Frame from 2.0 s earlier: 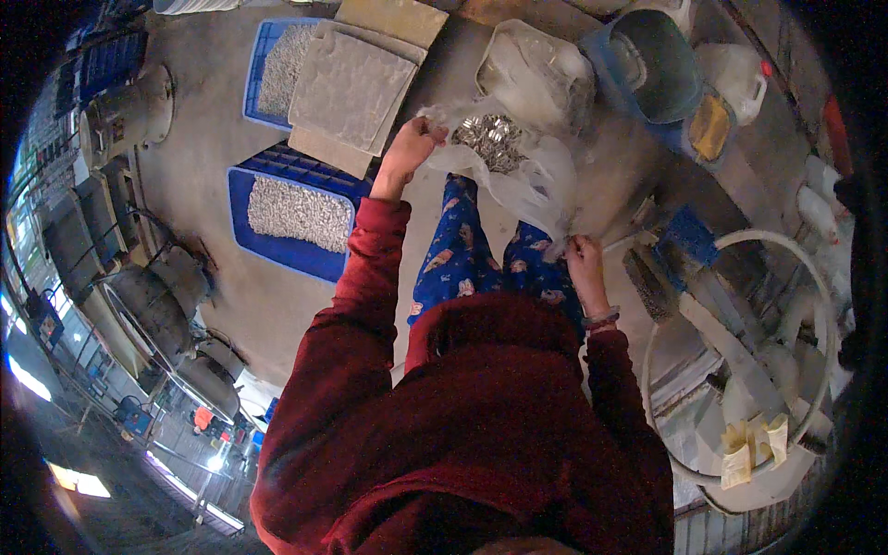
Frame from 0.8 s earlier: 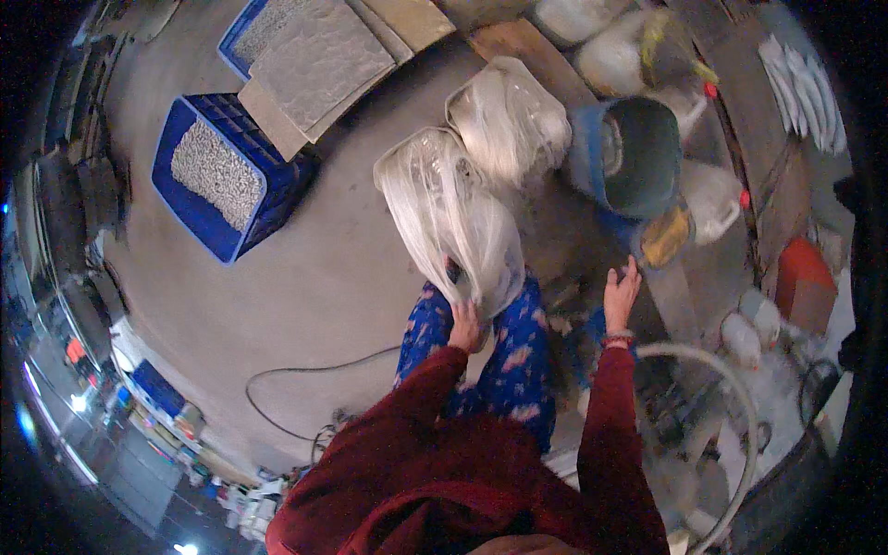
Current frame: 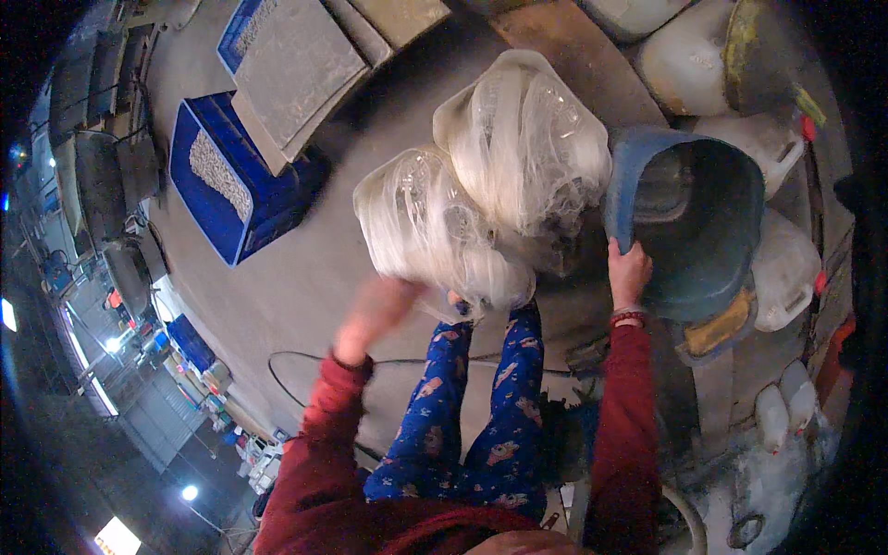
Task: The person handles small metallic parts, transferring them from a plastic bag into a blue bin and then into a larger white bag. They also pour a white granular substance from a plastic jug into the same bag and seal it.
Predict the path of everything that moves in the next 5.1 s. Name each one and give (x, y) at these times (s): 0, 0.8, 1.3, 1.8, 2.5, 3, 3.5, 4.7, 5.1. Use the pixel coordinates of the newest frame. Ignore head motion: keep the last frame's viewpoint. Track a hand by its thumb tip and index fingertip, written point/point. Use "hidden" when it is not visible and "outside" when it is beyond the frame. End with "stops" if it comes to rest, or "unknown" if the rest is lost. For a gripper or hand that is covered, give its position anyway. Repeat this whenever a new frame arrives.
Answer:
blue plastic bin: (683, 219) (688, 210) (697, 215) (792, 331) (626, 297) (766, 395) (798, 437) (719, 382) (733, 385)
left hand: (429, 289)/(414, 284) (392, 166)/(401, 155) (436, 205)/(427, 167) (583, 135)/(612, 157) (490, 293)/(514, 231) (697, 374)/(701, 292) (804, 380)/(806, 357) (710, 264)/(703, 249) (730, 22)/(729, 29)
right hand: (611, 240)/(629, 247) (638, 237)/(655, 234) (671, 238)/(683, 232) (743, 532)/(760, 510) (713, 344)/(699, 318) (772, 448)/(769, 415) (758, 522)/(749, 507) (700, 412)/(701, 420) (714, 362)/(713, 355)

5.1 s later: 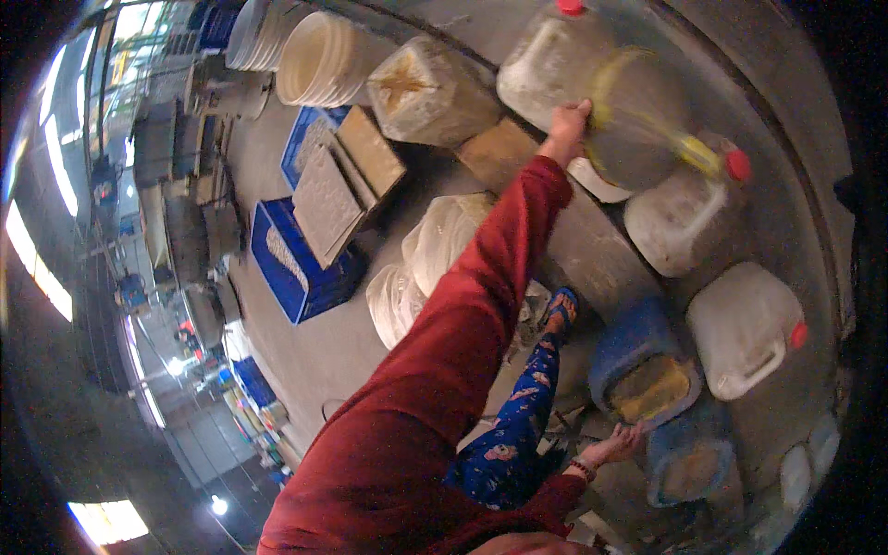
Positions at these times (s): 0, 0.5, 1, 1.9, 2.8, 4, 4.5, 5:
large yellowish funnel: (641, 119) (372, 133) (318, 200) stops
white plastic jug: (599, 180) (599, 180) (599, 180) (599, 180) (608, 153) (557, 255) (544, 260) (545, 258)
red screw cap: hidden (652, 76) (652, 76) (652, 76) (655, 112) (539, 200) (497, 218) (487, 217)
left hand: (593, 103)/(598, 109) (369, 202)/(373, 193) (337, 228)/(341, 227) (445, 415)/(442, 393) (492, 441)/(483, 410) (461, 422)/(452, 401) (514, 240)/(521, 225) (513, 237)/(490, 222)
right hand: (628, 430)/(636, 423) (631, 430)/(635, 421) (535, 469)/(537, 465) (664, 158)/(661, 159) (630, 156)/(633, 169) (590, 266)/(609, 267) (577, 282)/(592, 280) (566, 277)/(579, 273)

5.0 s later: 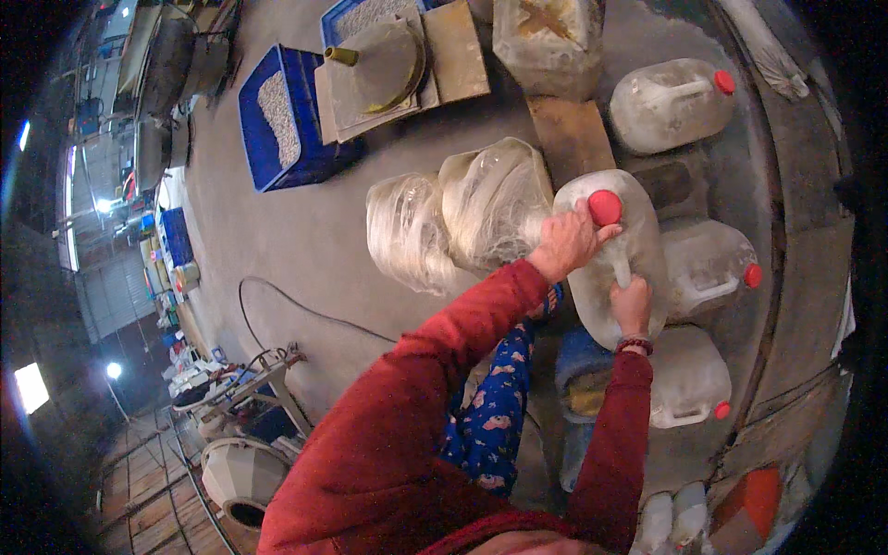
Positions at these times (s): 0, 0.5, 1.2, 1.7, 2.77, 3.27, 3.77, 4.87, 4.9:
white plastic jug: (610, 261) (614, 258) (612, 258) (614, 256) (615, 248) (604, 252) (546, 278) (514, 339) (516, 338)
red screw cap: (604, 208) (597, 203) (617, 210) (492, 107) (464, 81) stops
left hand: (607, 234)/(588, 206) (602, 223)/(616, 210) (617, 231)/(620, 211) (508, 114)/(483, 106) (607, 319)/(633, 306) (585, 299)/(586, 281) (509, 361)/(516, 337) (449, 311)/(474, 312) (451, 307)/(474, 309)
right hand: (614, 283)/(622, 284) (612, 278)/(622, 281) (624, 291)/(632, 290) (628, 301)/(638, 298) (641, 319)/(661, 315) (583, 376)/(579, 361) (544, 370)/(561, 366) (567, 429)/(574, 423) (567, 430)/(574, 424)

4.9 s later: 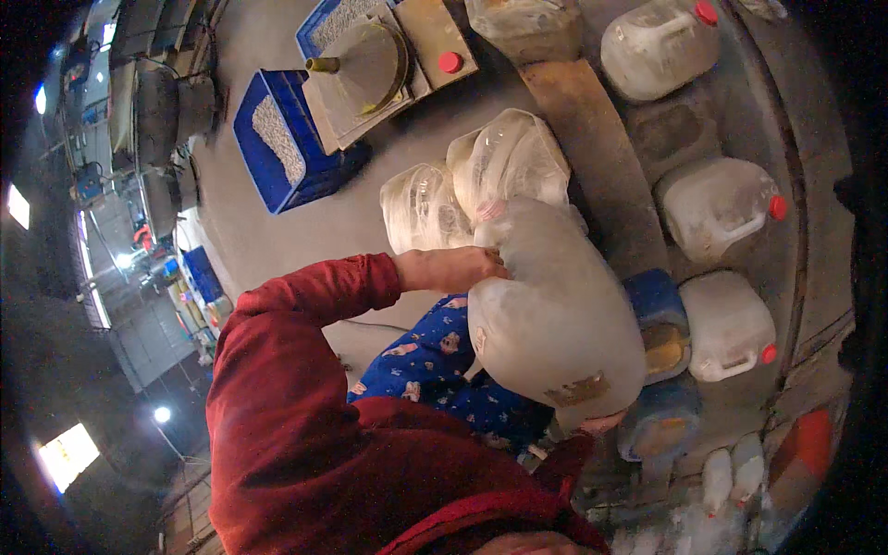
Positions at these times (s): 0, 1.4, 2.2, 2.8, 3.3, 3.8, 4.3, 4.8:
white plastic jug: (554, 308) (561, 288) (563, 288) (562, 290) (553, 288) (549, 288) (542, 286) (537, 285)
left hand: (481, 286)/(505, 284) (521, 212)/(521, 210) (518, 197)/(516, 200) (514, 189)/(518, 186) (511, 187)/(511, 183) (509, 188)/(512, 181) (505, 188)/(507, 178) (494, 185)/(498, 174)
right hand: (618, 396)/(624, 389) (624, 404)/(625, 392) (613, 403)/(618, 398) (619, 411)/(613, 393) (614, 414)/(608, 394) (605, 421)/(608, 400) (599, 417)/(603, 395) (596, 422)/(596, 397)

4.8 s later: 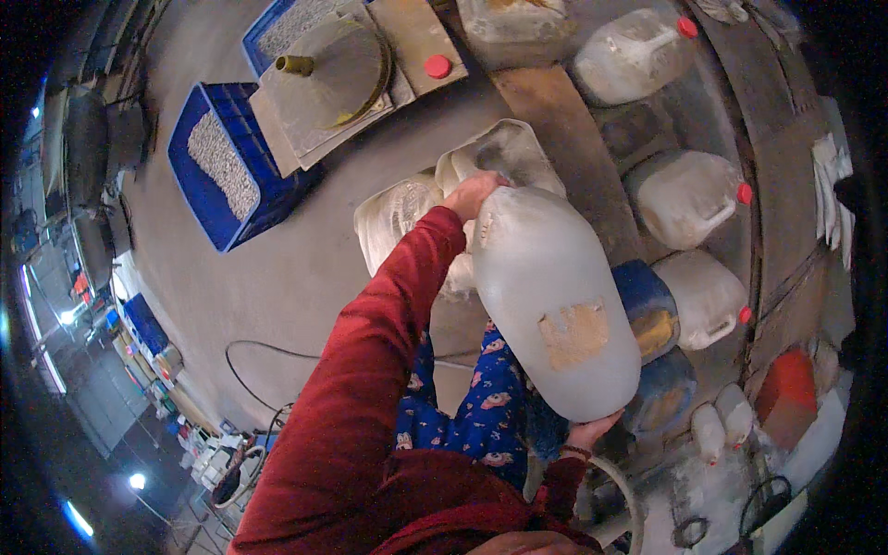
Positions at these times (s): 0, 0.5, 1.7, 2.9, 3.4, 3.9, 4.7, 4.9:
left hand: (508, 204)/(507, 191) (495, 198)/(495, 194) (495, 201)/(489, 201) (492, 200)/(486, 201) (496, 198)/(488, 200) stops

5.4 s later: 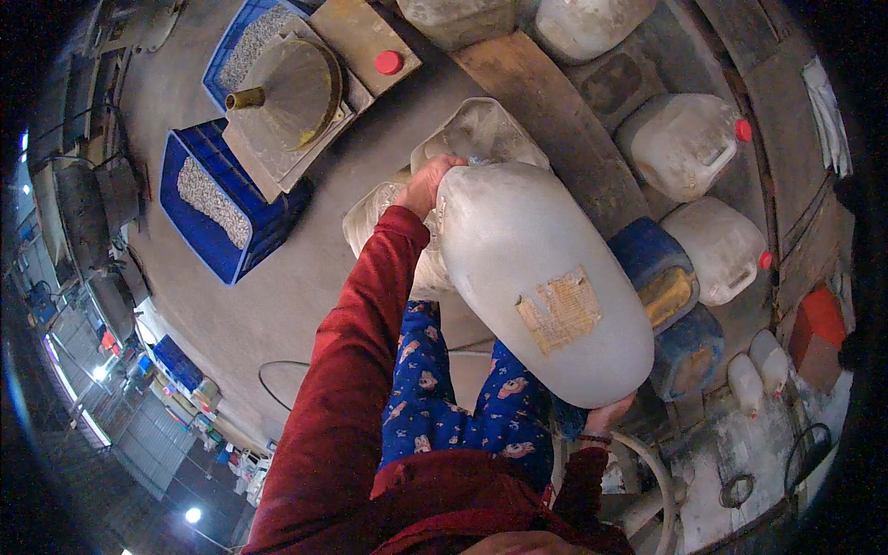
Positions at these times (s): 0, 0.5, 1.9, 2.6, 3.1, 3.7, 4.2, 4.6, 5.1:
white plastic jug: (544, 277) (542, 277) (538, 278) (537, 281) (539, 281) (555, 280) (557, 312) (557, 322) (563, 322)
left hand: (470, 182)/(468, 186) (467, 177)/(465, 179) (466, 179)/(461, 185) (467, 179)/(459, 179) (468, 174)/(463, 184) (476, 230)/(476, 228) (479, 293)/(485, 261) (477, 276)/(485, 264) (477, 257)/(482, 253)
right hand: (636, 384)/(628, 365) (634, 385)/(624, 367) (627, 392)/(619, 379) (626, 395)/(614, 377) (626, 398)/(616, 379) (654, 364)/(639, 348) (657, 389)/(651, 371) (664, 410)/(655, 389) (671, 423)/(675, 398)

